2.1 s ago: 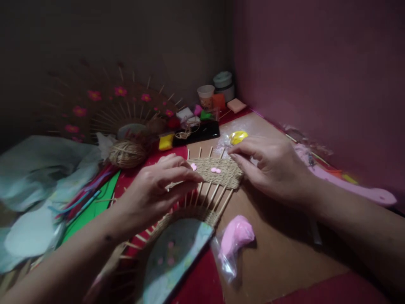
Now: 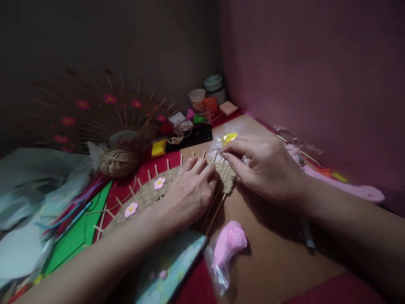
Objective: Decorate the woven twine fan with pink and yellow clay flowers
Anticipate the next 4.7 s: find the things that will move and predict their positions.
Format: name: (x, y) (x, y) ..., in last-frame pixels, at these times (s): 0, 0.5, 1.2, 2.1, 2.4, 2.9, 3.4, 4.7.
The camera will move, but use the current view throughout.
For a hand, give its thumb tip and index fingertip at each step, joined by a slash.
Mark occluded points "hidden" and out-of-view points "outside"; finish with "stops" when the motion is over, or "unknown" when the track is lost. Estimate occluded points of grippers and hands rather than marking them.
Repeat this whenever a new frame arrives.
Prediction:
woven twine fan with blue base: (162, 226) (162, 229) (154, 236) (163, 223) (163, 224) (162, 225) (154, 237) (164, 223)
small pink clay ball: (163, 274) (163, 274) (163, 278) hidden hidden hidden (215, 169) (215, 169)
small pink clay ball: (152, 275) (152, 275) (152, 275) (152, 275) (152, 275) (152, 275) (152, 277) (210, 169)
left hand: (217, 183)/(214, 183) (189, 201)/(195, 206) (158, 274)/(162, 279) (216, 166)/(214, 170) (217, 169)/(215, 173) (206, 169)/(213, 169) (149, 263)/(152, 274) (210, 169)/(211, 169)
right hand: (228, 154)/(221, 159) (227, 157)/(220, 160) (226, 163)/(220, 165) (228, 154)/(220, 155) (227, 154)/(220, 156) (228, 155)/(221, 158) (227, 161)/(221, 163) (226, 159)/(221, 163)

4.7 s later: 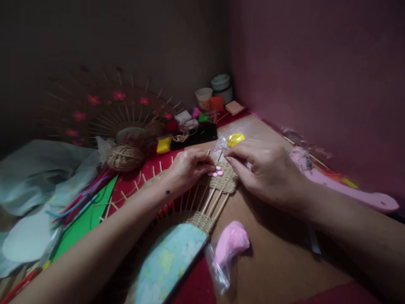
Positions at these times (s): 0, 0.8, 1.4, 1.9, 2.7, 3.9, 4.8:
woven twine fan with blue base: (166, 218) (165, 220) (165, 220) (164, 216) (148, 235) stops
left hand: (214, 168)/(215, 168) (207, 167)/(217, 169) (186, 166)/(191, 161) (188, 155)/(187, 151) (187, 166)/(189, 163) (207, 175)/(203, 177) (206, 181)/(219, 166)
right hand: (231, 158)/(225, 162) (230, 158)/(224, 160) (239, 164)/(243, 167) (239, 164)/(238, 161) (217, 164)/(206, 160) (218, 166)/(210, 163) (219, 164)/(215, 161)

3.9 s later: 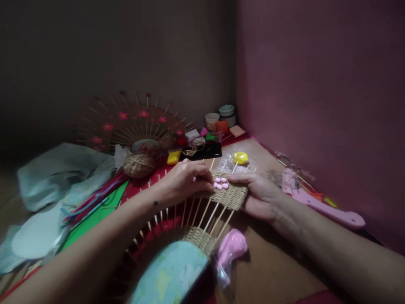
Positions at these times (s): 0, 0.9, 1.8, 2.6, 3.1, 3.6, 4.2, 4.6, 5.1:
left hand: (214, 185)/(211, 186) (215, 189)/(226, 179) (220, 191)/(230, 177) (226, 200)/(229, 187) (218, 195)/(224, 184) (218, 195)/(223, 185) (226, 204)/(230, 185) (216, 193)/(221, 180) (222, 194)/(224, 179)
right hand: (224, 179)/(218, 176) (225, 177)/(222, 174) (228, 171)/(225, 169) stops

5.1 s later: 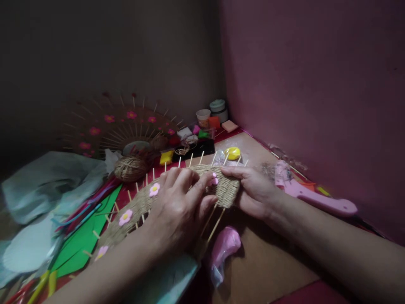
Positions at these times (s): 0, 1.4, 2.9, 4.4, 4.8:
woven twine fan with blue base: (158, 232) (159, 233) (159, 233) (164, 232) (166, 228)
left hand: (212, 193)/(213, 176) (209, 199)/(213, 182) (203, 196)/(207, 180) (203, 200)/(204, 183) (183, 229)/(188, 203)
right hand: (218, 171)/(213, 168) (219, 170)/(215, 168) (219, 170)/(214, 168) (224, 167)/(223, 167) (222, 179)/(222, 177)

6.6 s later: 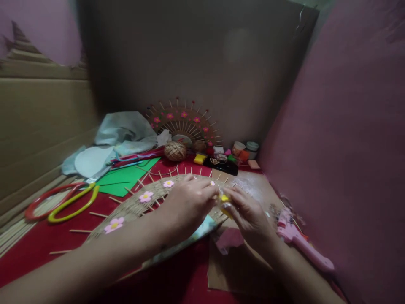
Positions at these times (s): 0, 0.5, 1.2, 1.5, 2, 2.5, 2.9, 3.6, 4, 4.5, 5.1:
woven twine fan with blue base: (173, 211) (173, 211) (173, 211) (173, 211) (173, 211) (173, 211) (173, 211) (173, 211) (173, 211) (173, 211) (182, 207)
bag of yellow clay: (225, 203) (228, 211) (231, 210) (231, 208) (233, 207) (252, 185) (250, 191) (249, 220) (263, 234) (259, 233) (259, 233)
small yellow clay piece: hidden hidden (226, 199) (220, 185) (219, 187) (219, 186) hidden hidden hidden hidden (194, 162)
left hand: (217, 198)/(216, 201) (223, 200)/(217, 210) (223, 199)/(219, 209) (220, 185)/(218, 196) (219, 188)/(225, 184) (221, 184)/(219, 192) (214, 190)/(219, 184) (208, 177)/(210, 176) (205, 174)/(210, 173) (198, 167)/(205, 166) (192, 157)/(201, 161)
right hand: (224, 203)/(214, 188) (223, 213)/(218, 201) (228, 209)/(225, 205) (228, 206)/(224, 200) (231, 207)/(226, 200) (249, 182)/(246, 174) (247, 190)/(241, 183) (260, 223)/(245, 218) (260, 212)/(251, 216) (260, 193)/(250, 193) (256, 194)/(247, 195)

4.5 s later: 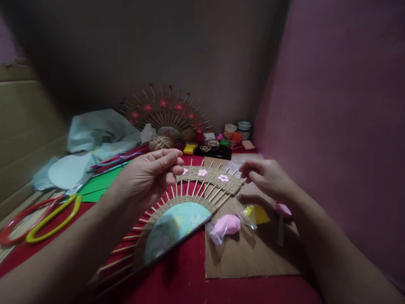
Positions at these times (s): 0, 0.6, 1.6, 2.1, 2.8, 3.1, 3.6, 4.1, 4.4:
woven twine fan with blue base: (171, 201) (175, 201) (179, 204) (178, 202) (174, 200) (173, 199) stops
small yellow clay piece: hidden (168, 153) (155, 146) (147, 141) (163, 146) (186, 152) (210, 158) (226, 162) (226, 163)
left hand: (176, 158)/(180, 156) (165, 147)/(175, 151) (150, 135)/(159, 136) (149, 130)/(155, 140) (169, 143)/(171, 148) (190, 157)/(188, 154) (229, 162)/(226, 163) (232, 167)/(227, 165) (226, 170)/(227, 172)
right hand: (252, 174)/(242, 176) (248, 176)/(239, 178) (244, 178)/(237, 180) (245, 176)/(238, 178) (243, 173)/(233, 176) (244, 172)/(234, 173) (244, 174)/(236, 173) (243, 177)/(235, 175) (242, 177)/(235, 176)

